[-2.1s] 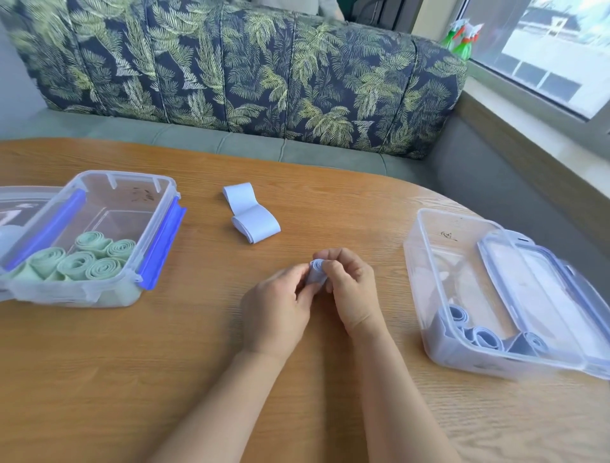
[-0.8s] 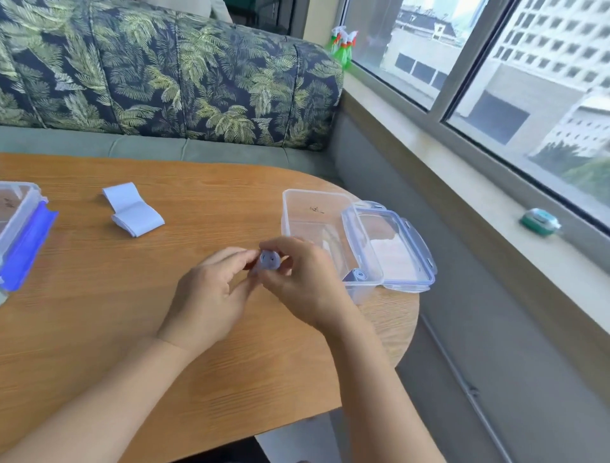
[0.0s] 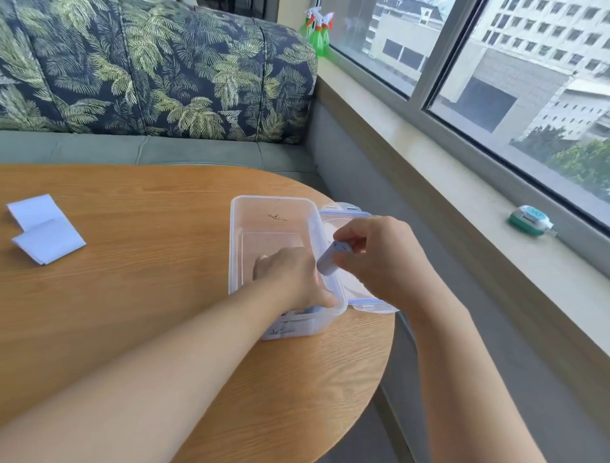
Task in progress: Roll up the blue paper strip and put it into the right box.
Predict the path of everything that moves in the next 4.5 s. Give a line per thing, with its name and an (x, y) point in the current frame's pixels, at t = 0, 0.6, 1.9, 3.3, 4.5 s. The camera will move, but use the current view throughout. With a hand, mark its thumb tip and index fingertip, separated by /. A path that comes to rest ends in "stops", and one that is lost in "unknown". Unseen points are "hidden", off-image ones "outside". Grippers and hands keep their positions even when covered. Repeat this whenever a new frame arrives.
rolled blue paper strip: (333, 258) (323, 277) (310, 311) (322, 312) (320, 309)
left hand: (337, 297)/(310, 293) (292, 315)/(305, 282) (303, 309)/(311, 297) (319, 302)/(313, 300) (175, 214)/(190, 217)
right hand: (343, 254)/(329, 259) (328, 274)/(321, 265) (300, 308)/(325, 306) (320, 293)/(320, 292) (284, 229)/(271, 229)

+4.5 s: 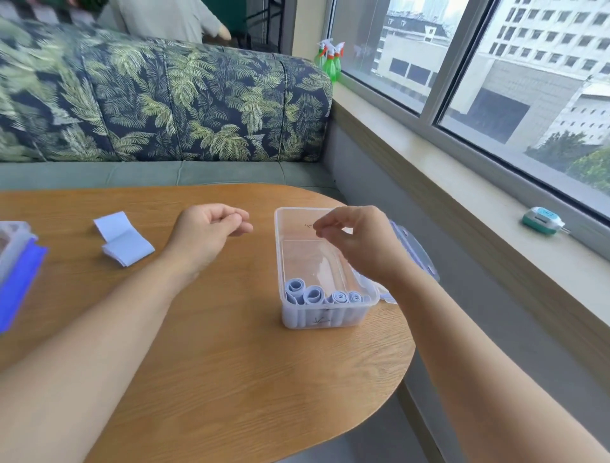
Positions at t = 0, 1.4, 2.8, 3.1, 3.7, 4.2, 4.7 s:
long blue paper strip: (123, 240) (136, 257) (154, 326) (157, 314) stops
left hand: (237, 220)/(249, 221) (113, 338)/(106, 289) (156, 393)/(152, 382) (128, 304)/(131, 289) (129, 268)/(138, 267) (121, 274)/(133, 273) (104, 321)/(125, 314)
right hand: (325, 229)/(314, 229) (152, 286)/(161, 285) (203, 315)/(182, 306) (193, 281)/(203, 261) (190, 267)/(194, 254) (181, 284)/(187, 271) (187, 329)/(194, 309)

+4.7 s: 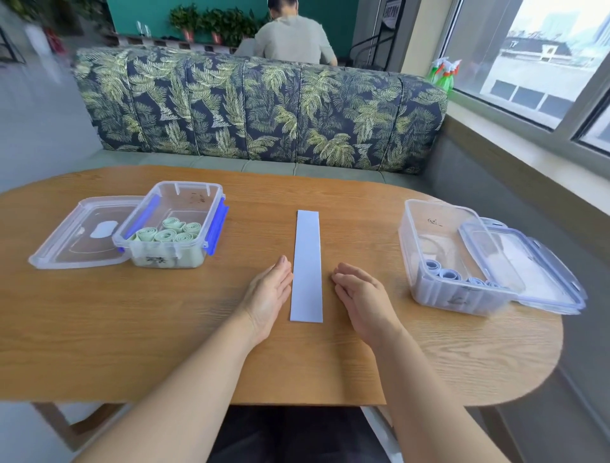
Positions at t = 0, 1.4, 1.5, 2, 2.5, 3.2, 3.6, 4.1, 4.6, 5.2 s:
left hand: (285, 257)/(288, 261) (310, 322)/(310, 320) (310, 319)/(308, 320) (305, 309)/(306, 316) (297, 315)/(310, 317) (308, 314)/(307, 319) (309, 310)/(306, 316) (314, 313)/(310, 323) (315, 310)/(316, 312) (316, 322)/(319, 322)
right hand: (336, 281)/(337, 269) (316, 322)/(314, 317) (316, 320)/(315, 317) (316, 315)/(334, 318) (315, 317)/(333, 313) (324, 322)/(321, 314) (321, 315)/(321, 314) (327, 323)/(326, 327) (324, 325)/(331, 324) (325, 321)/(327, 317)

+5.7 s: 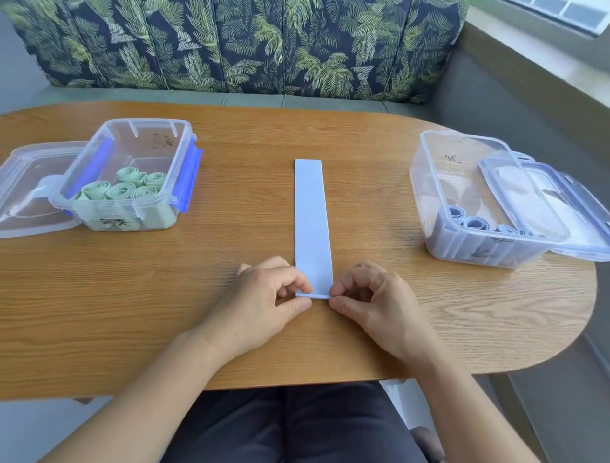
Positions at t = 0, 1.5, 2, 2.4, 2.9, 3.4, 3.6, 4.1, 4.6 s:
left hand: (313, 300)/(312, 293) (316, 301)/(316, 304) (311, 283)/(308, 292) (312, 272)/(292, 279) (314, 295)/(314, 299) (312, 284)/(314, 289) (311, 279)/(303, 285) (308, 280)/(303, 282) (306, 276)/(302, 277)
right hand: (329, 301)/(331, 299) (328, 311)/(324, 303) (329, 287)/(330, 298) (328, 292)/(340, 297) (325, 289)/(347, 292) (323, 285)/(323, 286) (327, 275)/(327, 281) (327, 271)/(338, 282) (325, 269)/(334, 279)

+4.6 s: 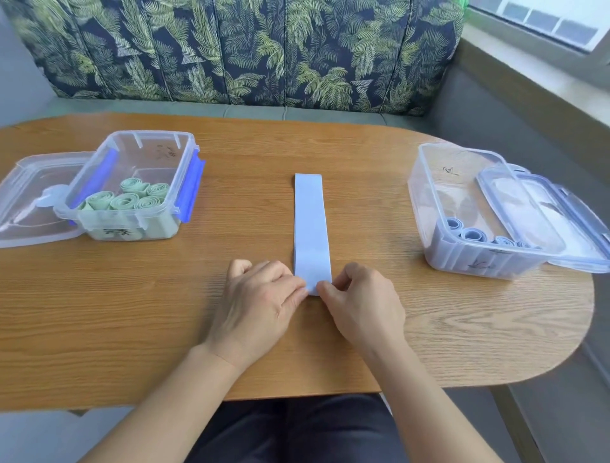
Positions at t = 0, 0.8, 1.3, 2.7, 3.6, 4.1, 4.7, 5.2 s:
long blue paper strip: (311, 235) (311, 231) (314, 232) (299, 230) (292, 225) (293, 228) stops
left hand: (306, 287)/(302, 288) (307, 269)/(301, 276) (299, 268)/(300, 273) (310, 255)/(322, 252) (309, 252)/(310, 245) (301, 242)/(307, 257) (298, 245)/(303, 255) (298, 236)/(302, 259)
right hand: (325, 279)/(334, 290) (328, 271)/(335, 285) (329, 263)/(333, 277) (318, 248)/(317, 253) (303, 238)/(313, 263) (307, 248)/(299, 254) (317, 232)/(301, 257) (312, 250)/(302, 259)

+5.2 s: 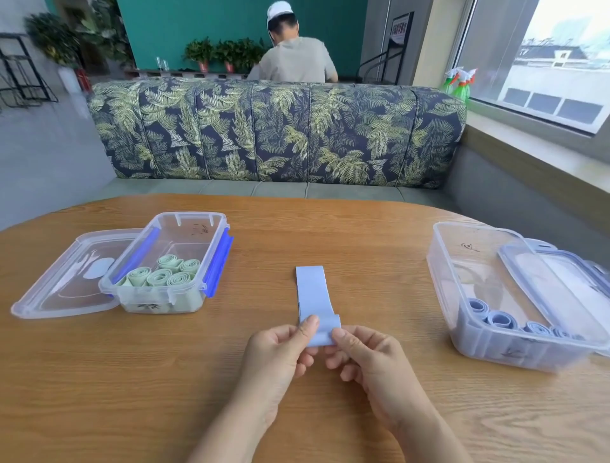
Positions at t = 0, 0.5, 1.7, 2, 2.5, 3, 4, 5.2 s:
long blue paper strip: (315, 309) (311, 317) (307, 318) (309, 320) (307, 325) (306, 329) (307, 328) (296, 336)
left hand: (316, 316)/(320, 341) (322, 337)/(325, 323) (317, 329)/(321, 335) (319, 320)/(324, 339) (315, 346)/(320, 316) (311, 336)/(318, 331) (301, 305)/(320, 310) (302, 333)/(308, 344)
right hand: (330, 332)/(320, 340) (327, 335)/(323, 353) (337, 315)/(316, 343) (324, 341)/(319, 343) (321, 334)/(332, 361) (330, 335)/(318, 335) (318, 349)/(319, 362) (317, 333)/(309, 372)

